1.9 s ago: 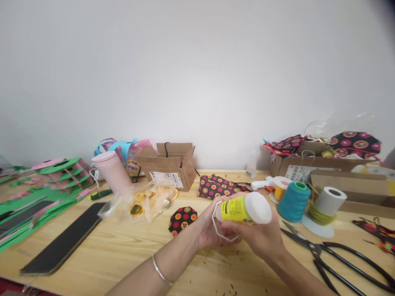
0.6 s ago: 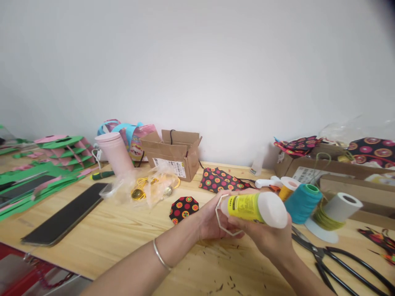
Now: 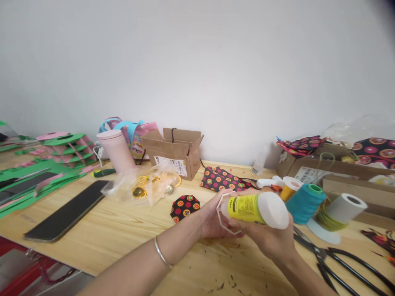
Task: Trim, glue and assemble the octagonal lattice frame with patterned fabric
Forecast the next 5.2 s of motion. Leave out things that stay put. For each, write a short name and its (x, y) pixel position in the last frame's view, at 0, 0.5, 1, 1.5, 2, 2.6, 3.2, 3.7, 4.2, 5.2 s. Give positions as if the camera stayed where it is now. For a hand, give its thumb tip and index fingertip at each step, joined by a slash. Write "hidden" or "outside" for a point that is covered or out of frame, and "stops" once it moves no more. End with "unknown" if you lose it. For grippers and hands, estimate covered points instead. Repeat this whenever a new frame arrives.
glue bottle with yellow label: (256, 209) (254, 215) (253, 214) (252, 217) (252, 216) (257, 208) (268, 198) (260, 202) (256, 208) (252, 220)
left hand: (233, 192)/(248, 206) (234, 192)/(250, 203) (233, 192)/(250, 203) (232, 191)/(250, 206) (232, 190)/(251, 206) (238, 194)/(250, 207) (234, 192)/(248, 209) (237, 192)/(248, 208) (238, 193)/(252, 207) (227, 186)/(246, 203)
right hand: (232, 223)/(239, 200) (232, 227)/(235, 205) (232, 226)/(236, 203) (232, 231)/(236, 206) (232, 234)/(237, 208) (235, 220)/(241, 200) (241, 205)/(249, 188) (237, 210)/(247, 195) (235, 222)/(241, 199) (233, 234)/(233, 207)

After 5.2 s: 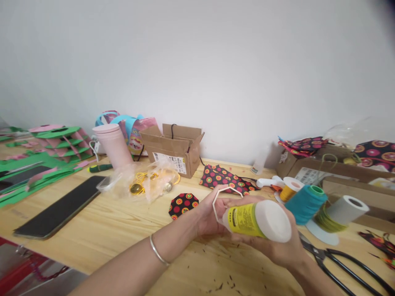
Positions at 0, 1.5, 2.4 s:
glue bottle with yellow label: (255, 220) (278, 210) (293, 205)
octagonal wooden frame: (228, 208) (213, 187) (222, 195)
left hand: (228, 185)/(247, 203) (202, 170)/(220, 172) (213, 176)/(230, 181)
right hand: (234, 234)/(235, 207) (245, 207)/(257, 192) (259, 198)/(283, 181)

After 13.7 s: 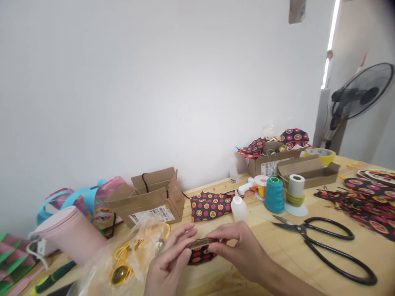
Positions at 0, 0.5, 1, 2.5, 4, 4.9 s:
octagonal wooden frame: (201, 247) (194, 240) (196, 233) (198, 226) stops
octagonal patterned fabric piece: (201, 253) (194, 240) (196, 233) (198, 226) stops
left hand: (189, 247)/(197, 235) (187, 221)/(192, 215) (184, 223)/(191, 219) (198, 244)/(190, 216) (190, 240)/(190, 218) (187, 236)/(192, 221)
right hand: (206, 247)/(198, 245) (204, 227)/(194, 239) (206, 222)/(199, 230) (199, 248)/(204, 202) (210, 216)/(206, 210) (211, 216)/(209, 213)

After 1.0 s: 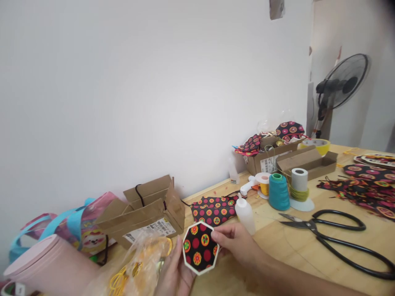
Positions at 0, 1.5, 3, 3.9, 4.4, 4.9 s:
octagonal wooden frame: (201, 247) (202, 238) stops
octagonal patterned fabric piece: (201, 247) (202, 238) stops
left hand: (187, 237)/(193, 231) (204, 260)/(192, 227) (194, 257)/(192, 230) (191, 252)/(195, 233) (201, 261)/(188, 226) (195, 249)/(198, 234)
right hand: (210, 234)/(204, 242) (206, 266)/(206, 210) (214, 226)/(209, 219) (216, 226)/(213, 222) (217, 225)/(210, 219) (212, 241)/(202, 231)

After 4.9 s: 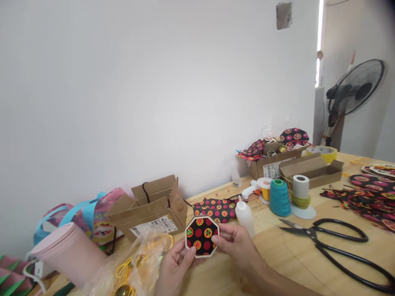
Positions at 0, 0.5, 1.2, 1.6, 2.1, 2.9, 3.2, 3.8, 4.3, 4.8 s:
octagonal wooden frame: (202, 237) (207, 245) (206, 248) (208, 250) (213, 257) (207, 257) (210, 262) (209, 256) (204, 247) (194, 244)
octagonal patterned fabric piece: (202, 237) (207, 245) (206, 253) (208, 256) (213, 262) (206, 257) (208, 264) (208, 257) (202, 247) (194, 244)
left hand: (195, 245)/(199, 232) (195, 247)/(202, 234) (200, 247)/(204, 235) (202, 251)/(207, 239) (207, 250)/(210, 236) (196, 239)/(203, 233) (202, 241)/(207, 237) (198, 239)/(202, 233) (191, 236)/(194, 229) (179, 235)/(186, 229)
right hand: (212, 238)/(203, 229) (213, 229)/(206, 226) (209, 239)/(201, 234) (208, 244)/(202, 240) (208, 242)/(203, 243) (205, 258)/(201, 250) (204, 250)/(205, 261) (211, 236)/(212, 246) (202, 254)/(208, 258) (212, 253)/(213, 247)

